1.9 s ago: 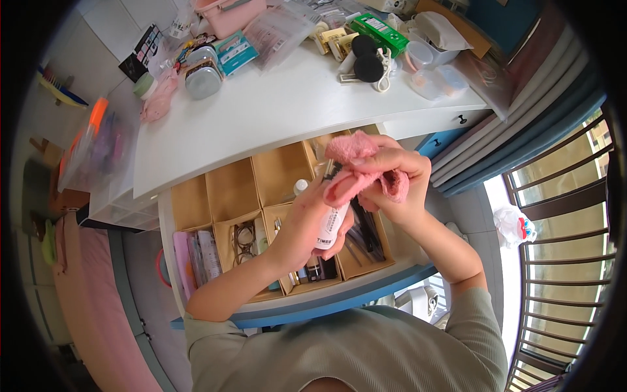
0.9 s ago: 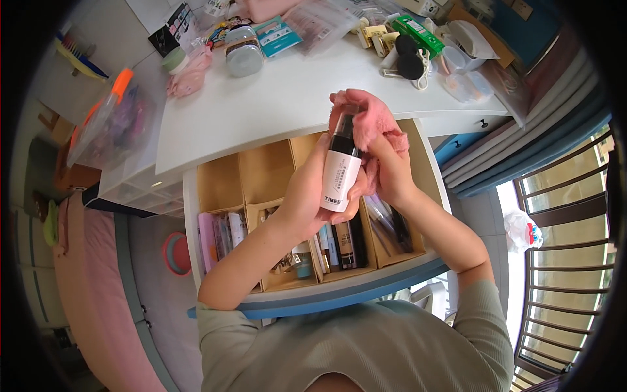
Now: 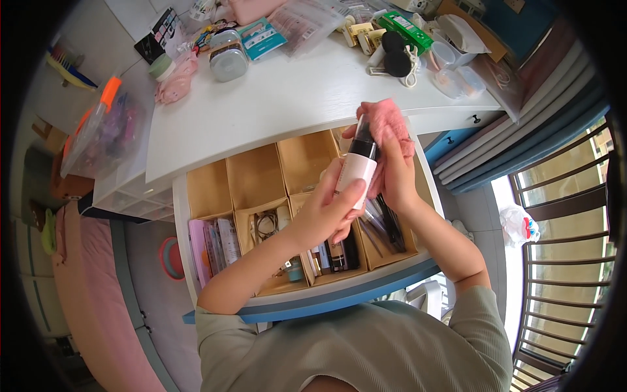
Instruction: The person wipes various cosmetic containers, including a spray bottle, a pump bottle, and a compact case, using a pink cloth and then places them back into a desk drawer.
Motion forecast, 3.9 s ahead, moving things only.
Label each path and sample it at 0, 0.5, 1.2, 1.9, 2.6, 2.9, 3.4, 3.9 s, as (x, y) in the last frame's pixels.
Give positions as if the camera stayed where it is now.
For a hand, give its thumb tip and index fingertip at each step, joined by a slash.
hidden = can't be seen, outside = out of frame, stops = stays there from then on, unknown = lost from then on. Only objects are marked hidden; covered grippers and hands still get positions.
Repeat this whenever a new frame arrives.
pink cleaning cloth: (388, 122) (392, 128) (365, 148) (358, 220) (344, 204) (350, 207) (359, 187) (358, 178)
pale pink spray bottle with clear cap: (359, 167) (364, 171) (336, 168) (343, 171) (340, 165) (322, 155) (345, 159) (348, 162)
left hand: (359, 177)/(364, 175) (370, 190)/(365, 168) (316, 157)/(356, 180) (318, 158)/(346, 164) (310, 155)/(345, 151) (292, 141)/(338, 147) (311, 143)/(358, 158) (327, 152)/(344, 145)
right hand: (383, 130)/(366, 105) (384, 133)/(367, 119) (363, 158)/(365, 108) (346, 221)/(342, 217) (341, 201)/(332, 190) (339, 211)/(331, 200) (348, 193)/(341, 174) (346, 179)/(339, 161)

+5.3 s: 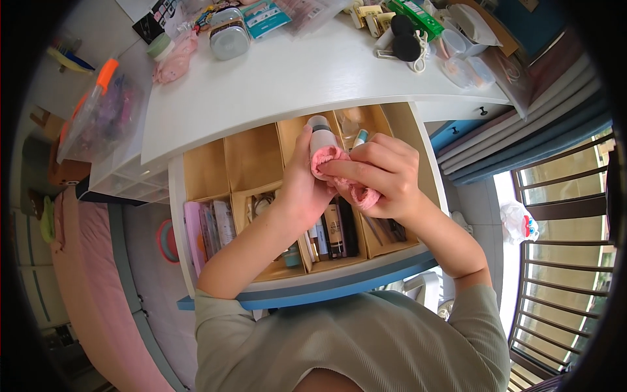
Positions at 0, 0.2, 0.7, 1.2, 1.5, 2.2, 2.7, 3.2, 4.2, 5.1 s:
pink cleaning cloth: (346, 177) (346, 182) (356, 158) (361, 167) (349, 175) (356, 166) (397, 160) (454, 144) (466, 110) (458, 147)
pale pink spray bottle with clear cap: (323, 144) (320, 143) (306, 131) (311, 137) (306, 153) (314, 164) (325, 163) stops
clear round plastic compact case: (458, 72) (458, 72) (458, 72) (458, 72) (458, 72) (458, 72) (458, 72) (458, 72) (456, 81) (442, 105)
left hand: (304, 126)/(336, 137) (303, 123)/(331, 134) (277, 115)/(310, 121) (315, 142)/(303, 132) (310, 160)/(306, 142) (316, 171)/(311, 151) (344, 163)/(342, 133) (414, 127)/(417, 112) (443, 98)/(446, 69) (418, 68)/(448, 77)
right hand: (342, 180)/(328, 167) (340, 183)/(328, 170) (346, 160)/(342, 156) (343, 158)/(330, 133) (332, 172)/(322, 149) (339, 155)/(335, 159) (379, 136)/(374, 145) (452, 118)/(436, 102) (454, 105)/(463, 90) (446, 147)/(445, 127)

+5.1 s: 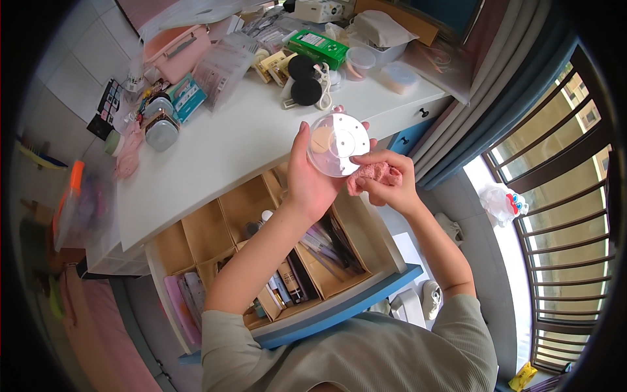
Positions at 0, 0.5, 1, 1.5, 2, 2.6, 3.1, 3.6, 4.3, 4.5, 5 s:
pink cleaning cloth: (375, 176) (302, 200) (271, 243) (264, 254) (281, 227) (271, 257) (295, 221) (300, 216) (295, 207) (293, 216) (292, 215)
clear round plastic compact case: (337, 145) (277, 205) (253, 225) (244, 223) (248, 228) (248, 223) (252, 230) (259, 235) (258, 217) (261, 217) (265, 217)
left hand: (300, 120)/(343, 109) (239, 178)/(277, 158) (225, 207)/(260, 181) (209, 210)/(249, 184) (205, 209)/(241, 181) (224, 206)/(255, 182) (265, 232)/(260, 191) (291, 252)/(268, 189) (242, 201)/(263, 186) (241, 199)/(266, 187) (240, 201)/(268, 193)
right hand: (362, 181)/(355, 162) (291, 200)/(276, 180) (260, 240)/(246, 232) (255, 257)/(240, 253) (267, 222)/(253, 212) (263, 259)/(248, 258) (281, 220)/(268, 205) (286, 215)/(271, 203) (283, 208)/(269, 189) (280, 218)/(266, 202) (279, 219)/(264, 206)

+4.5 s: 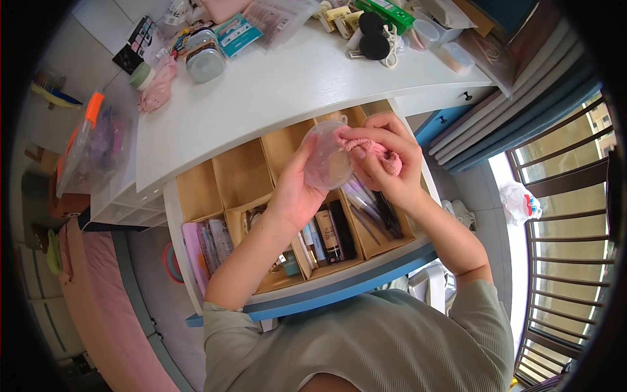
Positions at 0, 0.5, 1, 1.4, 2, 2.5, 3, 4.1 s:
pink cleaning cloth: (374, 154) (374, 153) (381, 157) (386, 151) (350, 167) (345, 174) (347, 172) (351, 159)
clear round plastic compact case: (328, 155) (331, 156) (340, 140) (338, 150) (332, 182) stops
left hand: (309, 132)/(333, 126) (304, 135)/(335, 133) (320, 140)/(339, 132) (332, 145)/(335, 122) (315, 143)/(350, 141) (314, 136)/(351, 130) (311, 138)/(348, 137) (310, 135)/(342, 128)
right hand: (357, 155)/(348, 134) (356, 156)/(347, 137) (367, 159)/(360, 142) (372, 148)/(366, 126) (342, 175)/(332, 153) (338, 184)/(327, 164) (340, 180)/(335, 168) (346, 167)/(335, 151)

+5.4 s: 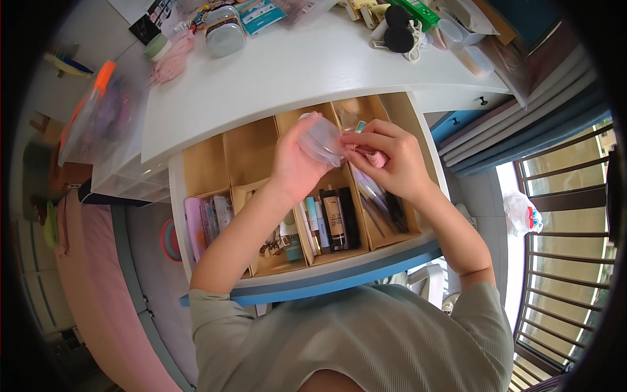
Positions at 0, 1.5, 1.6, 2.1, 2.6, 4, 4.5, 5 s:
pink cleaning cloth: (370, 156) (373, 132) (380, 132) (431, 91) (361, 53) (363, 58) stops
clear round plastic compact case: (322, 141) (360, 122) stops
black round powder puff: (398, 39) (398, 39) (398, 39) (398, 39) (398, 39) (410, 31) (377, 82) (322, 139)
left hand: (303, 111)/(330, 115) (362, 127)/(356, 128) (363, 126)/(351, 126) (383, 80)/(386, 75) (347, 36)/(348, 24) (395, 46)/(399, 17) (360, 104)/(356, 67) (312, 153)/(304, 127)
right hand: (353, 154)/(349, 141) (381, 132)/(380, 130) (385, 129)/(382, 129) (414, 86)/(414, 85) (350, 53)/(349, 40) (414, 56)/(426, 26) (390, 106)/(394, 67) (338, 151)/(337, 121)

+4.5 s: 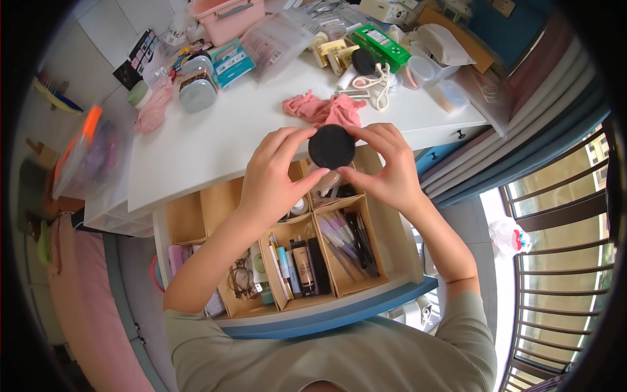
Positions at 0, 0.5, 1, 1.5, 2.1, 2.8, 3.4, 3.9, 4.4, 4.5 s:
pink cleaning cloth: (325, 109) (325, 109) (325, 109) (325, 109) (325, 109) (325, 109) (340, 117) (335, 122) stops
black round powder puff: (331, 147) (285, 200) (273, 181) (272, 177) (267, 174) stops
left hand: (317, 169)/(311, 133) (278, 211)/(270, 188) (267, 198)/(259, 173) (264, 195)/(262, 175) (270, 194)/(268, 188) (274, 189)/(269, 192) (327, 115)/(329, 100) (350, 82)/(347, 65) (352, 76)/(348, 68) (352, 75)/(349, 68)
right hand: (347, 169)/(351, 128) (302, 209)/(300, 181) (289, 195)/(288, 167) (286, 189)/(291, 173) (284, 176)/(283, 166) (315, 193)/(311, 189) (368, 141)/(362, 134) (371, 95)/(368, 82) (365, 74)/(368, 67) (366, 74)/(368, 68)

